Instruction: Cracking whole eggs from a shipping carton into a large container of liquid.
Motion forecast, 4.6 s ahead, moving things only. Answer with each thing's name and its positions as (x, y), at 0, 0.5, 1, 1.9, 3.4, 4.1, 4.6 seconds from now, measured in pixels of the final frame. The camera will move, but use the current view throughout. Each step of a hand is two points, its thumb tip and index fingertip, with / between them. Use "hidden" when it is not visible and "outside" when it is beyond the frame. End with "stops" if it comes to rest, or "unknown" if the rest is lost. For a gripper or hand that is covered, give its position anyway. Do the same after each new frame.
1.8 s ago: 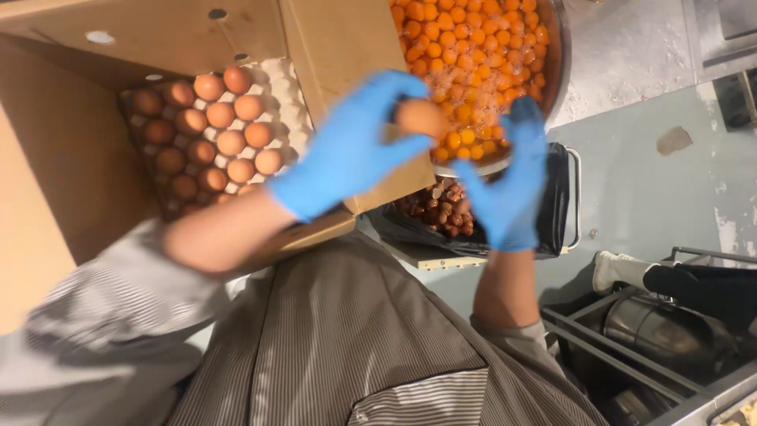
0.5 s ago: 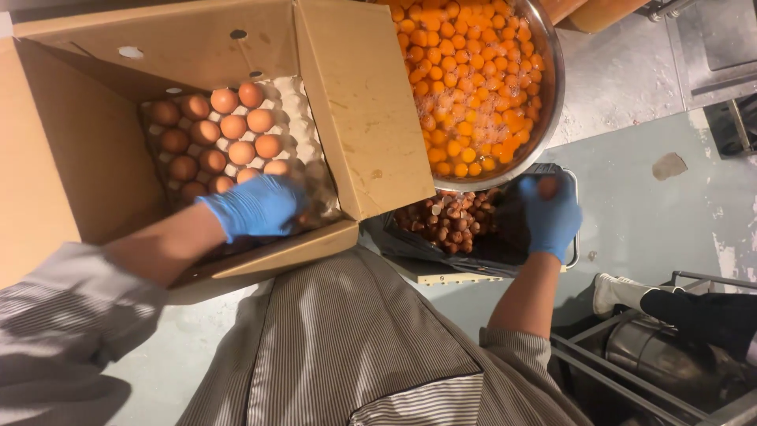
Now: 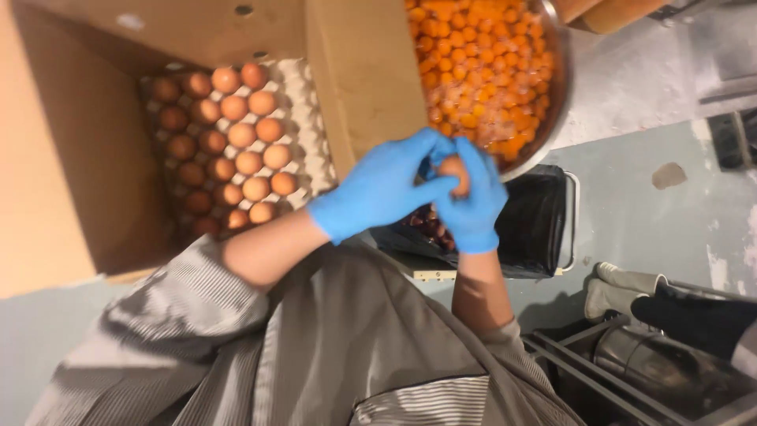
brown egg: (453, 175) (509, 169) (545, 170) hidden hidden hidden hidden
brown egg: (283, 183) (285, 166) (286, 152) (508, 161) hidden hidden hidden
brown egg: (276, 156) (276, 156) hidden hidden (499, 159) hidden hidden
brown egg: (269, 129) (269, 129) hidden hidden hidden (430, 134) (505, 179)
left hand: (445, 176)/(442, 141) (305, 195)/(298, 180) (295, 167)/(286, 146) (299, 159)/(282, 145) (285, 155)/(271, 130) (424, 160)/(418, 111) (283, 110)/(272, 91)
right hand: (442, 173)/(475, 141) (491, 163)/(510, 158) (523, 167)/(553, 160) (493, 155)/(512, 148) (487, 153)/(502, 146) (481, 183)/(531, 146) (484, 172)/(505, 161)

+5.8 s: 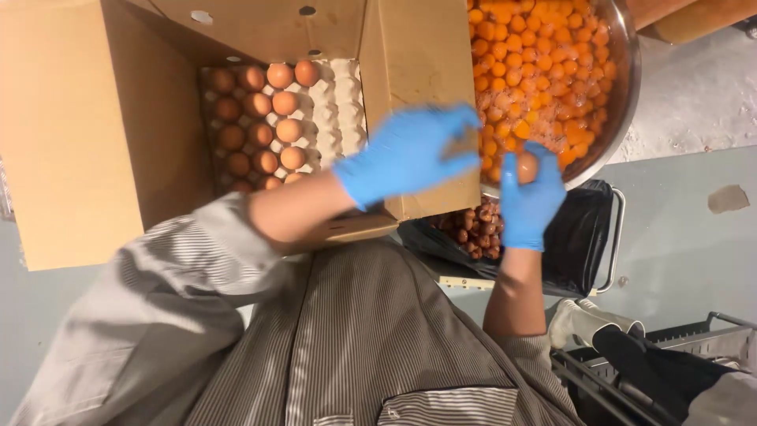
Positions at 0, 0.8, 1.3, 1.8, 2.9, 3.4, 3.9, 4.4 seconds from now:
brown egg: (526, 167) (581, 163) hidden hidden hidden hidden hidden hidden
brown egg: (306, 73) (301, 68) (485, 186) (532, 170) hidden hidden hidden hidden
brown egg: (298, 207) (298, 207) (298, 207) (294, 210) (524, 179) (540, 158) (577, 222) hidden
brown egg: (295, 181) (295, 181) (295, 181) (295, 181) (295, 181) (323, 161) (357, 137) (528, 175)
left hand: (471, 162)/(470, 125) (299, 88)/(292, 68) (485, 205)/(485, 151) (294, 212)/(309, 190) (436, 188)/(432, 141) (297, 181)/(290, 175) (363, 161)/(353, 126) (410, 154)/(398, 115)
right hand: (502, 162)/(527, 150) (564, 152)/(594, 152) (466, 192)/(513, 159) (515, 165)/(537, 159) (498, 173)/(526, 156) (525, 151)/(545, 147) (556, 218)/(603, 200) (504, 171)/(531, 157)

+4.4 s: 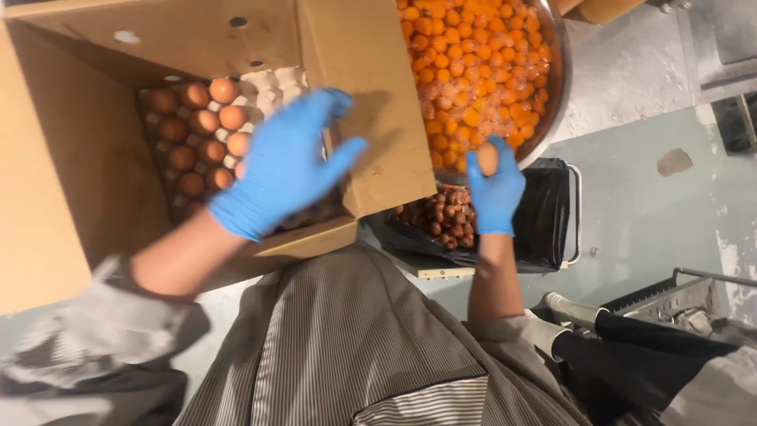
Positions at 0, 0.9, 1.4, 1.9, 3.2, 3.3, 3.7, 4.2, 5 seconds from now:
brown egg: (486, 157) (523, 182) hidden hidden hidden hidden hidden hidden hidden
brown egg: (242, 170) (285, 121) (487, 159) (501, 145) hidden hidden hidden hidden hidden
brown egg: (239, 144) (239, 144) (239, 144) hidden (507, 157) (513, 151) (564, 173) hidden hidden
brown egg: (232, 117) (232, 117) (232, 117) (232, 117) hidden hidden (264, 95) (471, 152) (549, 137)
brown egg: (222, 90) (222, 90) (222, 90) (222, 90) (222, 90) (222, 90) (222, 90) (222, 90) (242, 84)
left hand: (361, 148)/(344, 111) (295, 146)/(276, 112) (375, 145)/(363, 103) (257, 135)/(255, 126) (258, 125)/(243, 107) (261, 119)/(253, 100) (268, 111)/(256, 86) (426, 154)/(416, 116) (248, 87)/(232, 75)
right hand: (465, 157)/(487, 140) (513, 177)/(545, 159) (470, 154)/(491, 139) (488, 136)/(508, 133) (498, 153)/(520, 149) (505, 143)/(524, 141) (548, 167)/(578, 157) (457, 150)/(478, 128) (528, 134)/(553, 125)

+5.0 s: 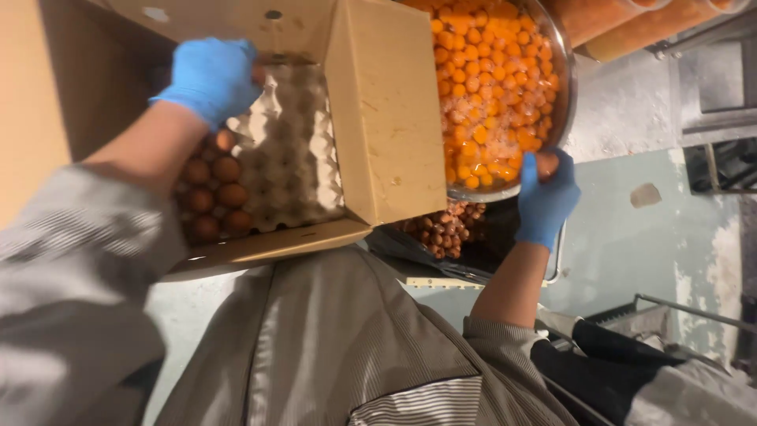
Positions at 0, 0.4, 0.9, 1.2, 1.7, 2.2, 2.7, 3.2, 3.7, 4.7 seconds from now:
brown egg: (255, 76) (465, 163) (510, 186) (520, 150) hidden hidden hidden hidden hidden hidden
brown egg: (210, 88) (210, 88) (277, 88) (314, 88) (369, 88) (490, 190) (517, 152) hidden hidden hidden
brown egg: (183, 86) (183, 86) (183, 86) (183, 86) (183, 86) (264, 100) (340, 113) (411, 125) (502, 193) hidden
brown egg: (223, 114) (223, 114) (223, 114) (223, 114) (223, 114) (223, 114) (223, 114) (223, 114) (301, 119) (424, 127)
left hand: (260, 79)/(246, 65) (453, 181)/(444, 138) (240, 103)/(229, 85) (240, 88)/(231, 81) (360, 107)/(369, 67) (293, 66)/(271, 52) (197, 61)/(194, 70) (403, 145)/(411, 97) (292, 100)/(268, 71) (410, 143)/(409, 110)
right hand: (525, 158)/(548, 153) (460, 180)/(508, 146) (488, 182)/(507, 175) (504, 145)/(522, 140) (508, 197)/(557, 181) (481, 180)/(501, 169) (501, 150)/(521, 148) (475, 189)/(524, 156) (481, 187)/(500, 177) (495, 191)/(544, 169)

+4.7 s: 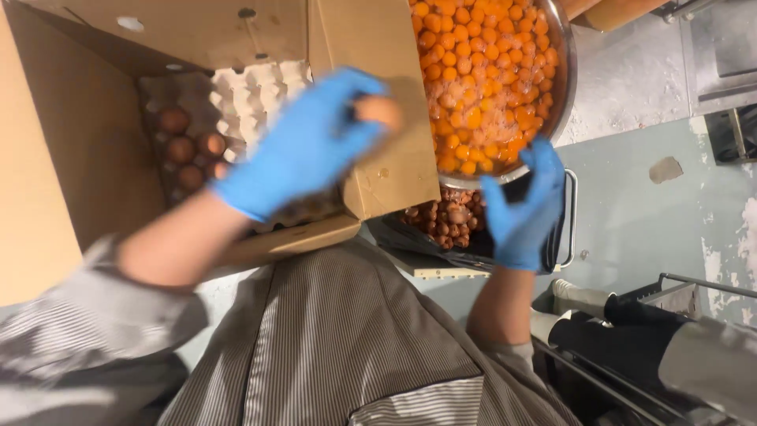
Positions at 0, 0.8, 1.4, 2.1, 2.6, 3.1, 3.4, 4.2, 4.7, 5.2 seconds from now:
brown egg: (377, 114) (513, 143) hidden hidden hidden hidden hidden hidden hidden hidden
brown egg: (173, 120) (255, 106) (332, 93) (503, 162) (561, 164) hidden hidden hidden hidden hidden
brown egg: (211, 144) hidden hidden hidden (225, 134) (458, 181) (486, 176) (558, 169) hidden hidden
brown egg: (180, 149) (180, 149) (180, 149) (180, 149) (180, 149) (180, 149) (183, 137) (190, 109) (462, 164) (497, 153)
left hand: (378, 132)/(375, 98) (200, 101)/(185, 95) (335, 117)/(338, 66) (234, 142)/(202, 120) (217, 139)/(209, 137) (448, 187)/(449, 131) (228, 107)/(196, 81) (195, 118)/(176, 105) (428, 184)/(426, 131) (227, 185)/(209, 182)
right hand: (481, 175)/(529, 147) (500, 135)/(517, 132) (513, 184)/(545, 171) (487, 162)/(506, 151) (544, 156)/(563, 150) (446, 178)/(460, 145) (470, 175)/(489, 165) (532, 160)/(563, 149) (442, 170)/(461, 143) (481, 146)/(502, 139)

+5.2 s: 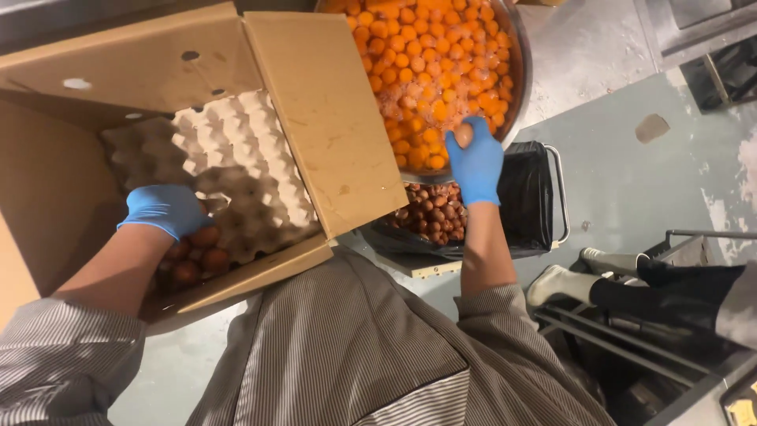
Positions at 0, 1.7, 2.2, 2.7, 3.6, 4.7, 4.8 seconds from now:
left hand: (209, 213)/(192, 213) (218, 152)/(214, 135) unknown
right hand: (448, 130)/(468, 119) (382, 113)/(402, 93) (418, 105)/(438, 106) (344, 166)/(341, 117) (470, 112)/(491, 103) (456, 152)/(478, 140) (457, 137)/(480, 125)

